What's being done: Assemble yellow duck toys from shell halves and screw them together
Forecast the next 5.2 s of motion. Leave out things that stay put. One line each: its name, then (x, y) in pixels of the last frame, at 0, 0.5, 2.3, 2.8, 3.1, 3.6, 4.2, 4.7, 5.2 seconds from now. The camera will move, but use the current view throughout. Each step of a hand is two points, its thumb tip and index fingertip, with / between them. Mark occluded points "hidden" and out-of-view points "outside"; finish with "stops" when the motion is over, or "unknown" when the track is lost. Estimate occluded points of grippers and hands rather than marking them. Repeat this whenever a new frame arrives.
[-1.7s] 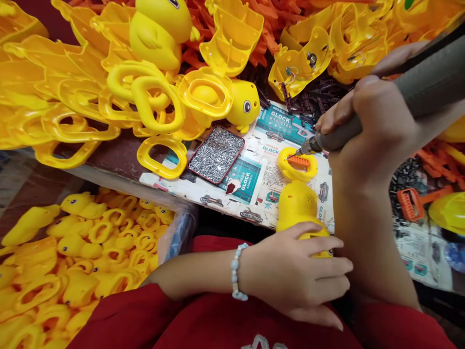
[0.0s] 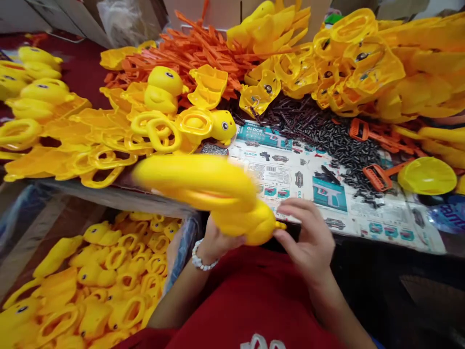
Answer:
yellow duck toy with orange trigger: (222, 194) (251, 206) hidden hidden hidden hidden hidden hidden hidden
yellow duck shell half with ring handle: hidden hidden (31, 112) (29, 110) outside (259, 191) (265, 199) (263, 197) (260, 196)
small dark brown plastic bar: hidden hidden hidden hidden hidden hidden (284, 132) (252, 159) hidden
left hand: (247, 237)/(241, 194) (244, 218)/(248, 194) unknown
right hand: (291, 225)/(294, 214) (271, 205)/(273, 201) unknown

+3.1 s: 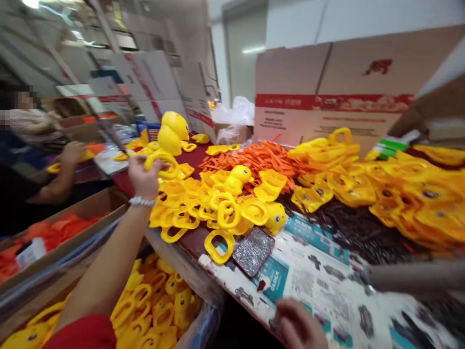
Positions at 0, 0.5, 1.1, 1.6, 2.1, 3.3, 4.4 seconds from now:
yellow duck shell half with ring handle: (167, 142) (311, 317) (314, 329) (313, 326) (309, 321) (312, 323) (310, 339)
small dark brown plastic bar: hidden hidden (342, 248) (303, 265) hidden (312, 273) (307, 274)
left hand: (163, 156)/(158, 150) outside outside/(343, 344) outside/(342, 342) outside/(341, 346) outside/(340, 348) (297, 189)/(301, 175)

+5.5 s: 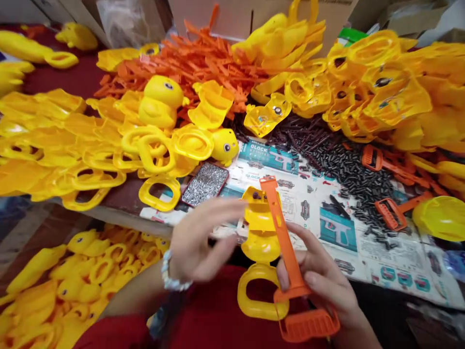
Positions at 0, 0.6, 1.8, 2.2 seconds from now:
yellow duck shell half with ring handle: (262, 244) (260, 244) (272, 261) (277, 262)
small dark brown plastic bar: (257, 196) (257, 196) (270, 204) (271, 204)
orange plastic trigger lever: (291, 267) (279, 262) (277, 254) (284, 258)
right hand: (306, 271)/(281, 224) (281, 280)/(272, 246) (282, 262)/(274, 237) (292, 263)/(279, 238)

